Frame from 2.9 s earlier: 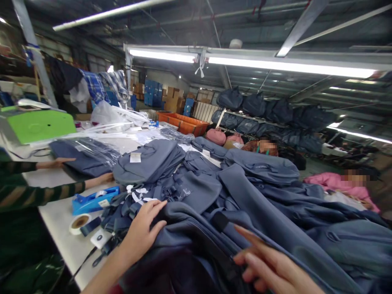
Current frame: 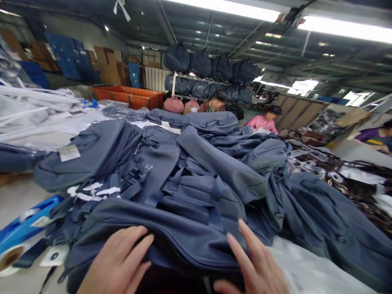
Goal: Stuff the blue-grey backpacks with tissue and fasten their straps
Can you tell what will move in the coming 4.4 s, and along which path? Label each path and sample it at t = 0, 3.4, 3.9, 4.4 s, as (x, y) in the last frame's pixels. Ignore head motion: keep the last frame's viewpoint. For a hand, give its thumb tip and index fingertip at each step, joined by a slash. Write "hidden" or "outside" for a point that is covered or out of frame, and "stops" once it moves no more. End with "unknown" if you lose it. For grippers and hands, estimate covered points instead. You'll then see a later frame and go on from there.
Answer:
blue-grey backpack: (171, 249) (169, 216) stops
white tissue sheet: hidden (246, 244) (247, 261) (248, 254)
left hand: (142, 258)/(156, 240) (263, 225)/(262, 227) unknown
right hand: (226, 264)/(222, 229) (270, 284)/(254, 237) (272, 232)/(268, 237) (244, 205)/(243, 210)

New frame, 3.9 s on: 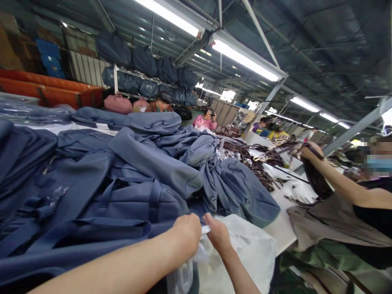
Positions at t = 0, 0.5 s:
right hand: (207, 220)/(205, 226) (187, 203)/(186, 208)

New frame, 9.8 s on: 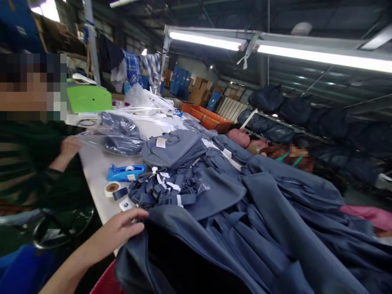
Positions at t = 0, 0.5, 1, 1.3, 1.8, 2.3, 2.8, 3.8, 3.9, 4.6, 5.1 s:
blue-grey backpack: (181, 257) (169, 231) (169, 231) (169, 231) (169, 231) (169, 231) (166, 247) (163, 257) (162, 257) (165, 245) (167, 242)
blue-grey strap with white-wrapped hardware: (178, 200) (180, 200) (181, 179) (182, 184) (131, 204) (61, 202) (104, 230) (122, 231) (122, 232) (101, 243) (111, 250)
left hand: (147, 223)/(150, 217) (174, 204)/(176, 198) (180, 176)/(178, 176) (170, 207)/(170, 199) (113, 187)/(132, 190) (66, 195)/(83, 200) (121, 222)/(128, 229) (129, 231)/(132, 238) (130, 233)/(131, 244) (125, 227)/(124, 238) (143, 215)/(144, 222)

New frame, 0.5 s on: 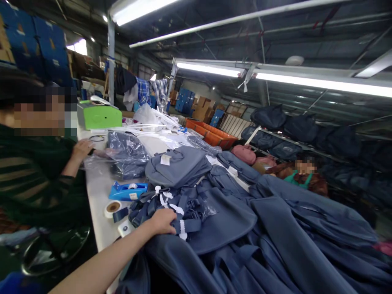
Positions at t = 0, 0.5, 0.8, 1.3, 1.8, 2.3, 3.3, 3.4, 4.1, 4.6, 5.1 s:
blue-grey backpack: (168, 270) (168, 270) (168, 270) (168, 270) (168, 270) (162, 286) outside outside (162, 284) (165, 279) (158, 285)
blue-grey strap with white-wrapped hardware: (181, 225) (183, 204) (184, 210) (129, 234) (55, 232) (95, 264) (114, 266) (114, 268) (89, 279) (99, 290) (111, 262)
left hand: (174, 231)/(176, 224) (182, 201)/(180, 200) (170, 240)/(170, 230) (111, 216)/(131, 217) (62, 225)/(78, 230) (115, 255)/(121, 263) (122, 266)/(126, 275) (124, 270)/(123, 285) (118, 260)/(116, 274) (139, 244)/(140, 253) (139, 250)/(140, 256)

